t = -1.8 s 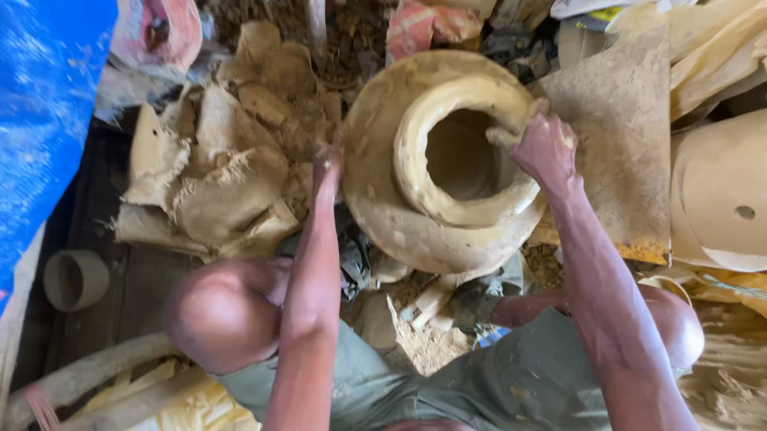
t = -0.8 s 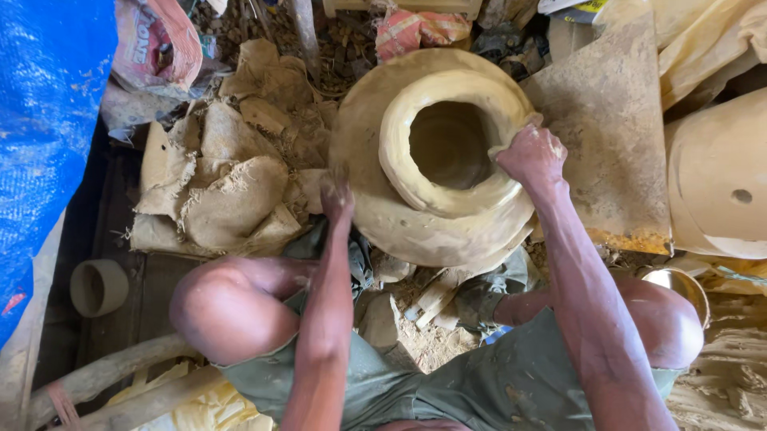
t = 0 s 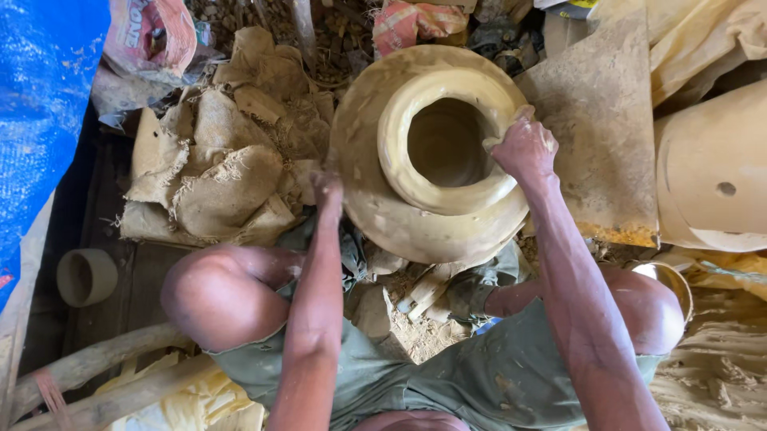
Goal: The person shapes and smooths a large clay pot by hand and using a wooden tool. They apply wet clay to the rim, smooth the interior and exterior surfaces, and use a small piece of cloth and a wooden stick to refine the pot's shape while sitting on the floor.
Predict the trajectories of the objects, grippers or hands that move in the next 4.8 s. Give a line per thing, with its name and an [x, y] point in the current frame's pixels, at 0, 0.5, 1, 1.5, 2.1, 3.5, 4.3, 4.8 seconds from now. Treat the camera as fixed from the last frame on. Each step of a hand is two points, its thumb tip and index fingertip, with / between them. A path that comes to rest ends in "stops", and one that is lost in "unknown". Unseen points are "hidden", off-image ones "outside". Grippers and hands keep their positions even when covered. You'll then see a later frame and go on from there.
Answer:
large wet clay pot: [451, 141] [457, 144] [440, 137] [429, 141] stops
muddy pink cloth: hidden hidden hidden [725, 398] [725, 398] [725, 398] [684, 390] [738, 379]
left hand: [339, 164]/[327, 162] [402, 238]/[378, 243] [370, 222]/[341, 210] [371, 142]/[316, 95] [500, 190]/[494, 145] [586, 218]/[586, 171] [549, 206]/[561, 175] [564, 206]/[573, 173]
right hand: [490, 141]/[531, 113] [490, 147]/[525, 139] [514, 147]/[551, 125] outside outside [717, 423]/outside [666, 415]/[665, 411] [758, 381]/[758, 364]

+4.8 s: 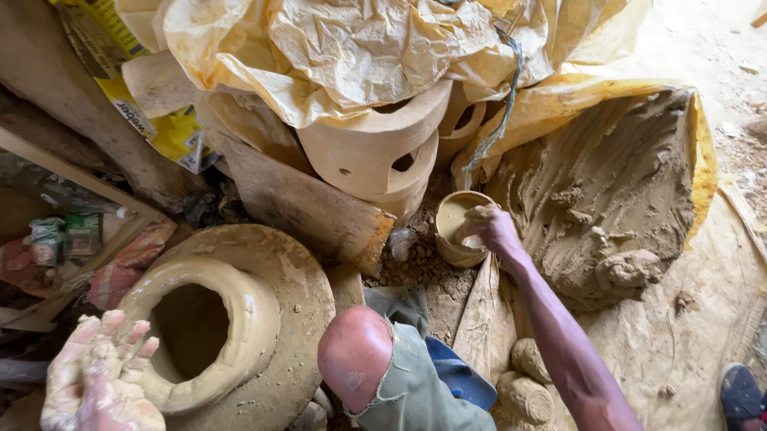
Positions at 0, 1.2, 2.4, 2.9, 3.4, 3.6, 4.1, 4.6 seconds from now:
large wet clay pot: [198, 332] [198, 332] [198, 332] [198, 332] [198, 332] [198, 332] [198, 332] [201, 305]
muddy pink cloth: [476, 227] [491, 226] [481, 210] [454, 225] [229, 222] [85, 220] [144, 244] [164, 259]
left hand: [102, 354]/[93, 332] [478, 238]/[489, 174] [462, 192]/[482, 187] [376, 196]/[374, 169] [99, 223]/[18, 195] [70, 276]/[20, 247] outside [109, 383]/[93, 382]
right hand: [477, 219]/[465, 213] [498, 217]/[487, 215] [474, 262]/[466, 261] [445, 267]/[453, 264] [172, 349]/[151, 319] [69, 295]/[73, 270] [119, 251]/[107, 233] [145, 293]/[132, 254]

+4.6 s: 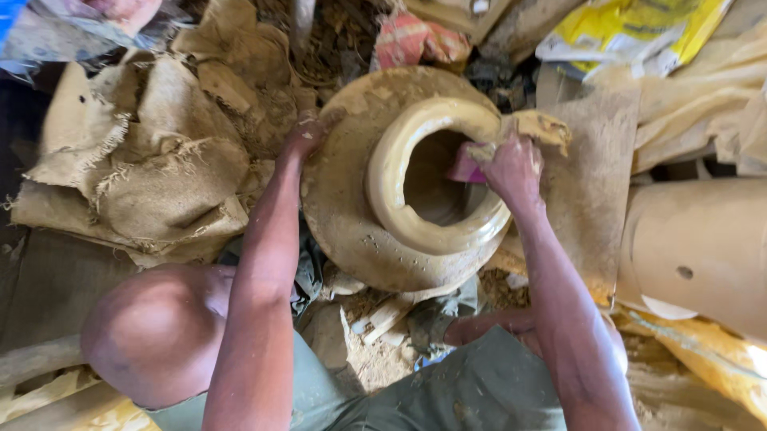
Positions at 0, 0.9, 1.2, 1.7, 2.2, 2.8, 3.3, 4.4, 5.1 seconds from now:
large wet clay pot: [441, 176] [438, 183] [440, 165] [435, 158] [438, 174] stops
round potter's wheel: [407, 180] [415, 180] [413, 162] [413, 159] [408, 174] [411, 173] [407, 169] [412, 178] [410, 178]
muddy pink cloth: [509, 144] [509, 162] [511, 144] [511, 143] [510, 151] stops
left hand: [322, 115]/[314, 96] [305, 146]/[296, 120] [314, 154]/[309, 138] [319, 175]/[290, 159] [341, 246]/[324, 235] [306, 132]/[299, 121] [322, 216]/[302, 205] [313, 136]/[293, 127] [306, 111]/[297, 98]
right hand: [472, 149]/[512, 114] [472, 167]/[493, 167] [474, 152]/[509, 147] [482, 154]/[497, 157] [464, 157]/[495, 164] [471, 162]/[494, 159] [483, 164]/[496, 165] [482, 153]/[499, 152] [490, 157]/[494, 162]

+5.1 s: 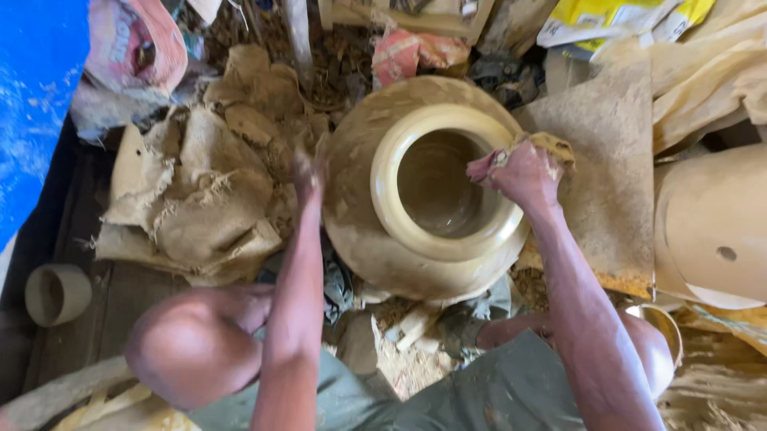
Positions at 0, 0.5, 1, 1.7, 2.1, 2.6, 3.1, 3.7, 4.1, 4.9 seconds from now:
large wet clay pot: [447, 182] [448, 169] [448, 158] [444, 163] [449, 174] [437, 174] [447, 190] [446, 189] [446, 167] [444, 165]
round potter's wheel: [425, 189] [424, 173] [426, 163] [423, 169] [424, 181] [414, 182] [427, 197] [422, 195] [425, 178] [419, 172]
muddy pink cloth: [515, 154] [522, 138] [527, 128] [517, 136] [518, 150] [510, 150] [514, 163] [514, 165] [519, 147] [514, 151]
left hand: [315, 135]/[307, 124] [351, 248]/[330, 240] [336, 203]/[328, 182] [314, 165]/[301, 154] [355, 241]/[331, 234] [339, 237]/[331, 225] [315, 173]/[306, 166] [371, 260]/[343, 259] [337, 200]/[312, 191] [326, 178]/[316, 175]
right hand: [495, 164]/[501, 169] [500, 152]/[499, 146] [498, 152]/[501, 147] [497, 162]/[495, 153] [497, 166]/[496, 159] [494, 169]/[508, 166] [500, 178]/[494, 164] [501, 175]/[513, 164] [502, 172]/[509, 159] [504, 169]/[521, 160]

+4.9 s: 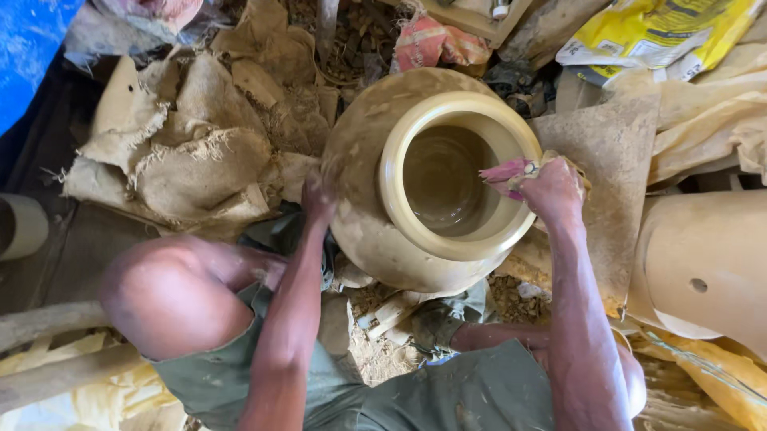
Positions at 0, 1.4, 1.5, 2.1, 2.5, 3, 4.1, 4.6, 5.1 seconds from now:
large wet clay pot: [459, 176] [465, 182] [462, 180] [470, 193] [463, 193] [470, 186] [468, 171] stops
round potter's wheel: [425, 181] [432, 189] [427, 188] [438, 199] [429, 198] [437, 193] [432, 175] [424, 184] [432, 183]
muddy pink cloth: [527, 171] [533, 180] [529, 179] [537, 197] [530, 197] [537, 194] [536, 178] [528, 187] [532, 187]
left hand: [334, 173]/[324, 170] [327, 157]/[301, 144] [329, 178]/[314, 160] [344, 175]/[333, 174] [369, 264]/[357, 263] [347, 189]/[326, 183] [376, 266]/[365, 270] [349, 221]/[326, 213] [324, 178]/[303, 179]
right hand: [517, 187]/[532, 181] [522, 191]/[533, 183] [520, 192]/[534, 187] [523, 205]/[515, 189] [521, 206]/[527, 197] [514, 204]/[503, 190] [520, 194]/[518, 181] [519, 198]/[531, 185] [519, 200]/[525, 189]

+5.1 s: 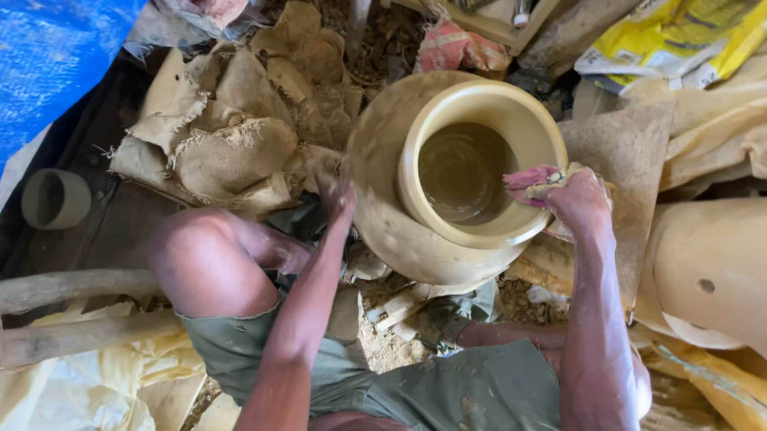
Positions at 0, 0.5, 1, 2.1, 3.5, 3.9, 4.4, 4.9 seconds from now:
large wet clay pot: [482, 164] [471, 167] [469, 172] [475, 167] [473, 179] [466, 178] [474, 172] [487, 179]
round potter's wheel: [446, 178] [434, 174] [428, 181] [430, 170] [423, 180] [418, 182] [415, 178] [442, 181]
muddy pink cloth: [545, 183] [527, 182] [524, 182] [525, 181] [522, 192] [517, 189] [522, 185] [538, 190]
left hand: [343, 165]/[321, 165] [381, 259]/[361, 260] [350, 202]/[338, 201] [354, 218]/[328, 218] [368, 254]/[334, 258] [329, 175]/[315, 169] [342, 204]/[319, 204] [390, 261]/[373, 255]
right hand: [532, 194]/[537, 185] [518, 177]/[535, 179] [519, 175]/[545, 185] [524, 176]/[551, 184] [518, 185]/[534, 174] [513, 182]/[529, 173] [518, 181]/[537, 174] [533, 178]/[550, 174]

